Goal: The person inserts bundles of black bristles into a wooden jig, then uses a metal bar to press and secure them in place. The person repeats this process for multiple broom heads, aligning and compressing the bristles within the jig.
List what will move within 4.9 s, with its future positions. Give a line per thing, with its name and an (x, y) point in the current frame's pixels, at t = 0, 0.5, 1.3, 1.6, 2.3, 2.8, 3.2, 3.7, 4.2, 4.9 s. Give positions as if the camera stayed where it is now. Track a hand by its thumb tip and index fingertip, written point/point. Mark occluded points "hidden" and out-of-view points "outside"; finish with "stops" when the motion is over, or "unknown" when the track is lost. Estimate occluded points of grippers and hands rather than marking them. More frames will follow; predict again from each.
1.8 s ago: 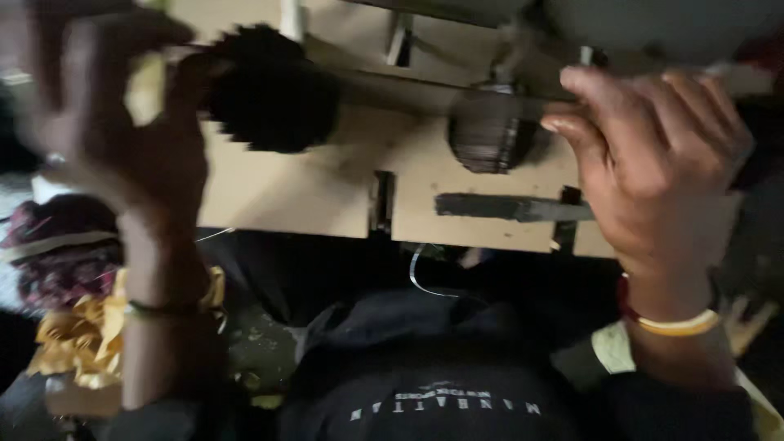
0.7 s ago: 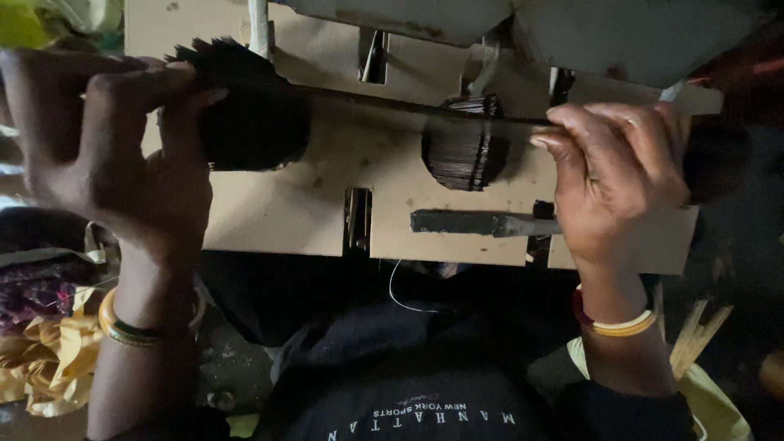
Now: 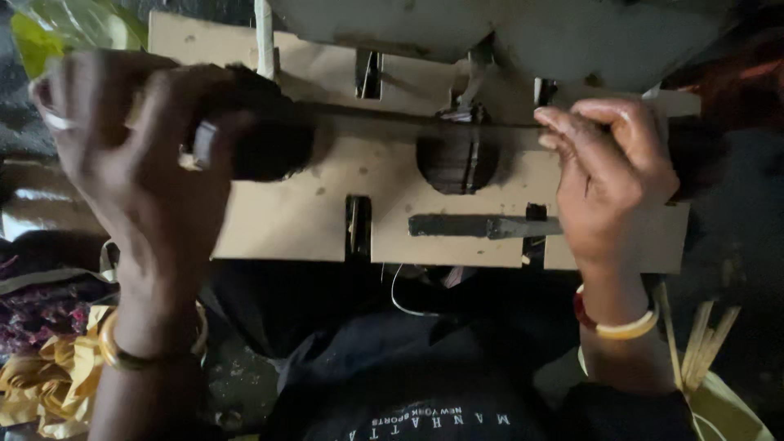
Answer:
knife with tape-wrapped handle: (495, 227) (449, 249) (634, 229) (636, 238) (631, 228) (622, 247) (550, 254) (617, 248) (607, 238) (593, 265)
long thin dark metal strip: (380, 126) (406, 136) (426, 149) (419, 154) (416, 154) (418, 157) (419, 160) (412, 162) (426, 166) (427, 167)
left hand: (240, 117)/(222, 93) (428, 145)/(435, 111) (451, 154)/(456, 144) (445, 163)/(453, 150) (451, 168)/(453, 145) (446, 166)/(450, 144) (443, 168)/(447, 149) (437, 169)/(443, 157) (440, 158)/(440, 157) (440, 164)/(440, 163)
right hand: (561, 124)/(550, 106) (466, 263)/(458, 236) (648, 222)/(678, 210) (636, 232)/(668, 219) (633, 233)/(664, 217) (618, 247)/(660, 216) (576, 286)/(577, 274) (624, 249)/(638, 235) (604, 221)/(623, 217) (578, 250)/(599, 233)

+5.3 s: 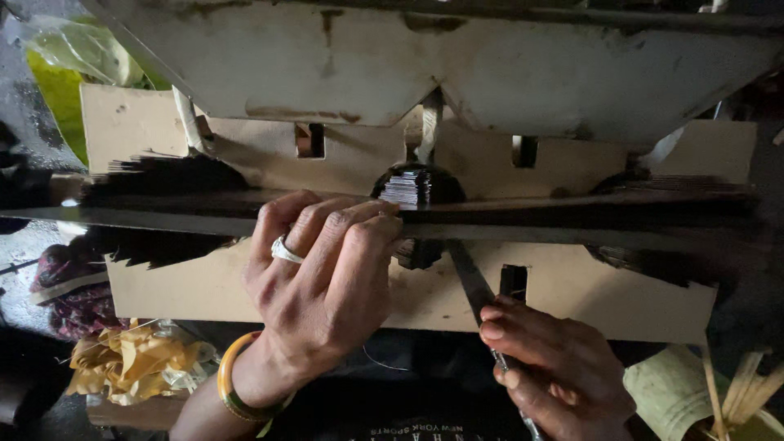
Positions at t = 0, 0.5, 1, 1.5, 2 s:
knife with tape-wrapped handle: (490, 331) (598, 324) (578, 338) (546, 321) (580, 256)
long thin dark metal strip: (368, 230) (357, 228) (351, 227) (356, 218) (374, 196)
left hand: (397, 217)/(391, 212) (385, 224)/(389, 214) (376, 225)/(380, 216) (392, 219)/(389, 206) (400, 204)/(395, 193)
right hand: (502, 366)/(510, 364) (601, 345)/(608, 315) (576, 354)/(553, 318) (549, 292)/(511, 264) (566, 249)/(583, 247)

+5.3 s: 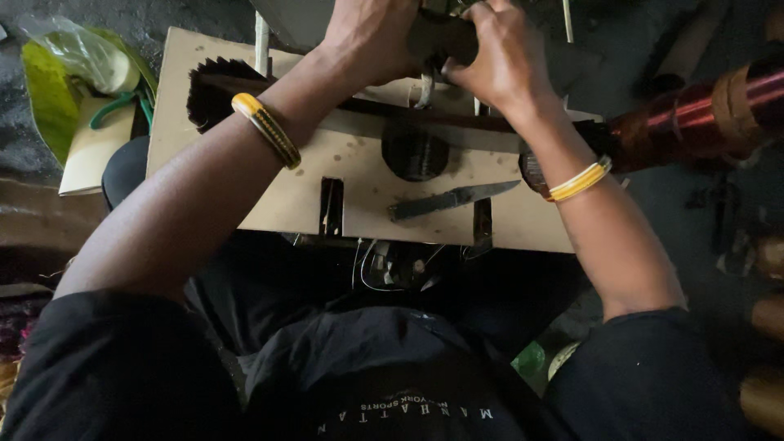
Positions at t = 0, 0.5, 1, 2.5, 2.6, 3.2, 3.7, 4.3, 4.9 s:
knife with tape-wrapped handle: (453, 198) (453, 198) (453, 198) (453, 198) (453, 198) (453, 198) (475, 237) (545, 191) (558, 175)
long thin dark metal strip: (435, 34) (391, 102) (412, 157) (384, 142) (383, 143) (389, 149) (395, 134) stops
right hand: (450, 63)/(471, 18) (623, 132)/(640, 127) (659, 144)/(641, 140) (611, 150)/(604, 143) (611, 152)/(604, 143) (612, 158)/(608, 146) (460, 264)/(438, 243) (528, 209)/(562, 187) (536, 175)/(563, 170)

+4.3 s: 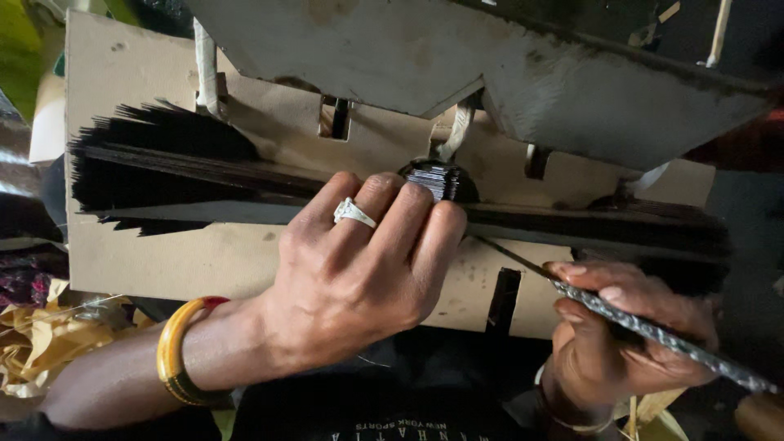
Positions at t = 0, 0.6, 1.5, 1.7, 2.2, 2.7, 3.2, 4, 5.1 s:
knife with tape-wrapped handle: (606, 311) (632, 295) (582, 371) (590, 371) (435, 329) stops
long thin dark metal strip: (398, 220) (399, 225) (405, 205) (410, 189) (394, 175) (390, 177) (386, 175) (392, 174) hidden
left hand: (430, 210)/(424, 218) (428, 213)/(427, 215) (414, 219)/(437, 181) (415, 205)/(428, 175) (335, 169)/(310, 100) (280, 137)/(303, 106) (269, 143)/(284, 96) (314, 172)/(307, 70) unknown
right hand: (574, 300)/(632, 294) (599, 267)/(641, 267) (601, 358)/(645, 350) (546, 349)/(553, 335) (561, 241)/(612, 168) (563, 207)/(528, 194) (543, 205)/(520, 202) (531, 191)/(506, 196) (571, 98)/(649, 39)

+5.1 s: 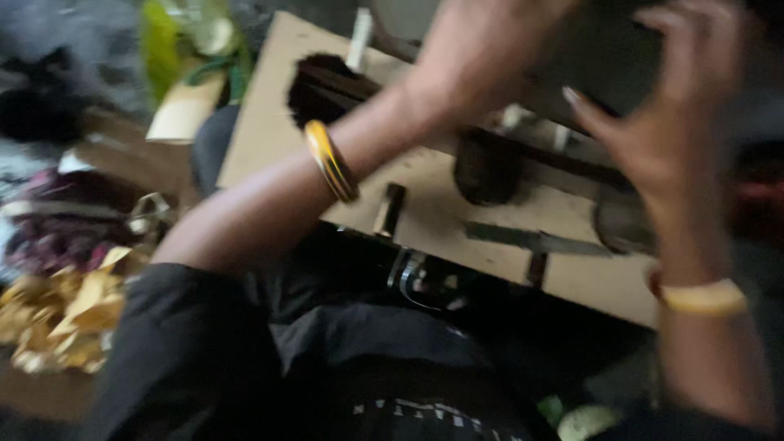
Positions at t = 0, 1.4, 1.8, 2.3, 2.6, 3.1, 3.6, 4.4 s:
long thin dark metal strip: hidden (445, 149) (443, 147) (418, 144) (433, 151) (436, 146) (431, 133) (429, 170)
right hand: (593, 114)/(646, 64) (499, 210)/(522, 197) (490, 202)/(515, 187) (530, 187)/(544, 174) (538, 190)/(553, 177) (556, 188)/(559, 175) (560, 178)/(563, 174) (555, 221)/(552, 224)

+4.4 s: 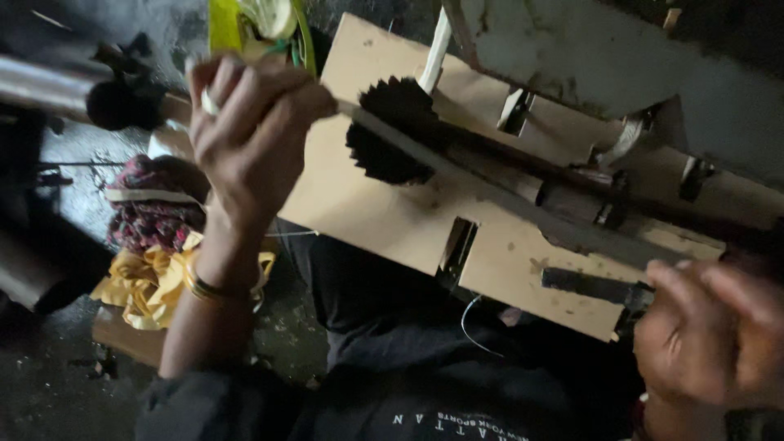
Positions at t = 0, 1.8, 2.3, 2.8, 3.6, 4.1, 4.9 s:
long thin dark metal strip: (514, 205) (552, 171) (545, 174) (548, 178) (576, 177) (576, 177) hidden
long thin dark metal strip: hidden hidden hidden hidden hidden (661, 35) (571, 227)
left hand: (343, 90)/(329, 94) (430, 139)/(453, 78) unknown
right hand: (676, 268)/(671, 271) (648, 220)/(684, 162) (662, 225)/(676, 180) (662, 231)/(666, 186) (696, 213)/(756, 121) (662, 81)/(755, 1) outside

